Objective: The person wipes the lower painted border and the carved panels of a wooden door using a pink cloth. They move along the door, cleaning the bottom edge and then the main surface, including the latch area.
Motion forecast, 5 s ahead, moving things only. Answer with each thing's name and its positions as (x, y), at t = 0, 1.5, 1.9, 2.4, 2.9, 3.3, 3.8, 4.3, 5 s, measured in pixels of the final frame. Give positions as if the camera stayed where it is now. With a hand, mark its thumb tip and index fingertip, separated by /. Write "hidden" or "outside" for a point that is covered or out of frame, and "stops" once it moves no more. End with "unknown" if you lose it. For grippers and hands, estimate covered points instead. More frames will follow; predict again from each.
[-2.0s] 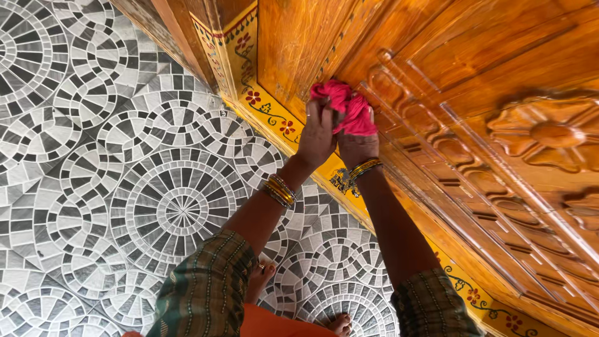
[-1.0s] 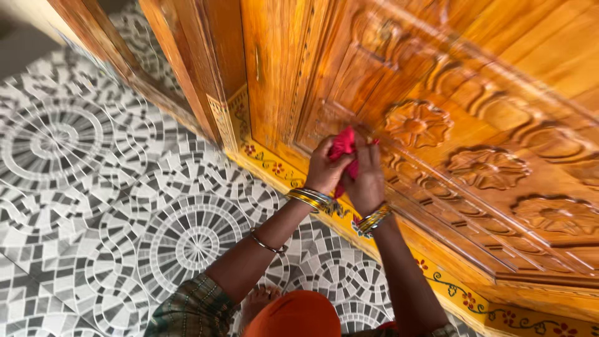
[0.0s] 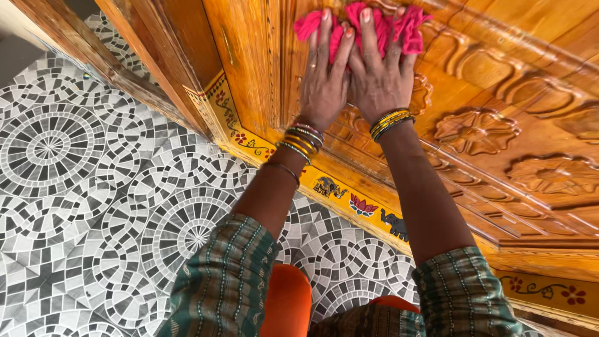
pink cloth: (360, 28) (323, 139) (325, 149) (371, 82) (435, 119) (413, 114) (415, 147) (420, 168) (425, 154)
left hand: (349, 62)/(349, 29) (320, 160)/(312, 137) (318, 153)/(316, 139) (348, 87)/(353, 74) (464, 29)/outside (425, 49)/outside (406, 181)/(403, 147) (389, 148)/(396, 142) (383, 151)/(387, 129)
right hand: (360, 69)/(357, 39) (324, 164)/(317, 147) (329, 173)/(324, 161) (376, 127)/(366, 111) unknown

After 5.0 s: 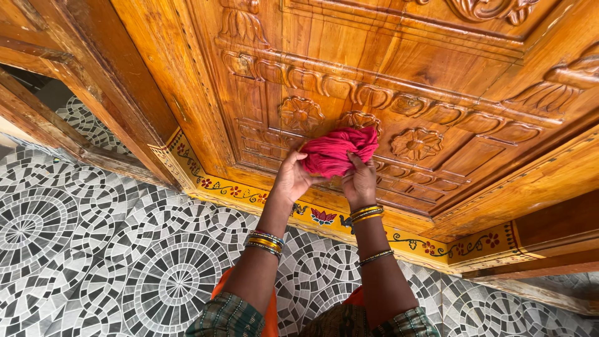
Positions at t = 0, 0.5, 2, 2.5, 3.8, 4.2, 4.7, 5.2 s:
pink cloth: (339, 151) (320, 163) outside (315, 85) (303, 183) (307, 186) (342, 140) outside
left hand: (304, 153)/(307, 139) (309, 149)/(312, 144) outside (298, 106)/(309, 85) (295, 187)/(293, 178) (303, 194)/(297, 181) (334, 143)/(341, 131) outside
right hand: (348, 154)/(353, 144) (320, 168)/(334, 137) outside (315, 116)/(307, 95) (307, 197)/(297, 186) (310, 203)/(302, 192) (351, 151)/(343, 137) outside

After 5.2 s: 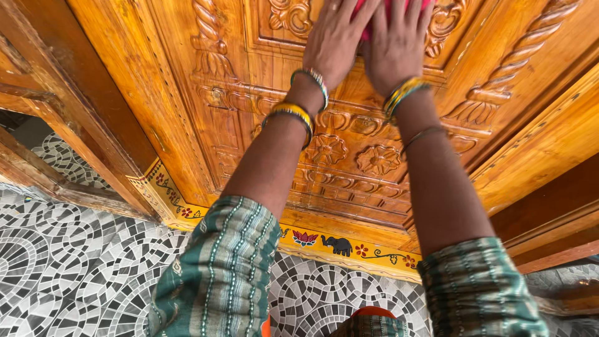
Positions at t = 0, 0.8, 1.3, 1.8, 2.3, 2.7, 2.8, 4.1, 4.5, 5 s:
pink cloth: (379, 11) (328, 153) (316, 186) (313, 208) (309, 210) (341, 166) (356, 144) (362, 191) (342, 224) (353, 237)
left hand: (352, 26)/outside (319, 165)/(320, 160) (308, 198)/(309, 195) (304, 219)/(305, 215) (302, 223)/(303, 215) (331, 182)/(334, 170) (344, 163)/(350, 147) (345, 202)/(356, 198) (328, 235)/(335, 232) (354, 242)/(355, 239)
right hand: (367, 40)/outside (321, 172)/(317, 163) (312, 203)/(309, 195) (313, 226)/(308, 216) (312, 230)/(307, 216) (347, 180)/(346, 164) (367, 162)/(364, 141) (354, 198)/(354, 189) (341, 239)/(335, 228) (352, 236)/(353, 224)

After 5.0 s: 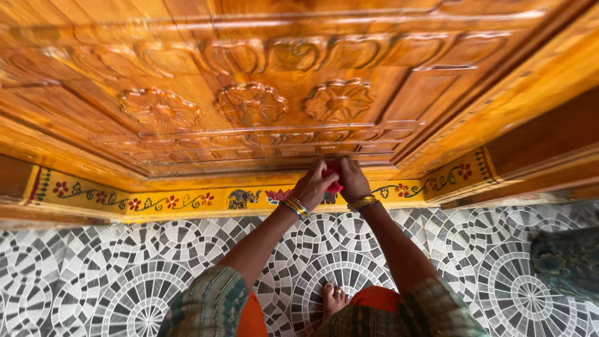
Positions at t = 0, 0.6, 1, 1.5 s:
pink cloth: (333, 178) (426, 65) (363, 157) (370, 171)
left hand: (334, 184)/(335, 179) (393, 103)/(403, 91) (346, 170)/(364, 159) (359, 185)/(367, 175)
right hand: (332, 177)/(330, 163) (415, 86)/(437, 44) (357, 170)/(368, 152) (373, 177)/(376, 167)

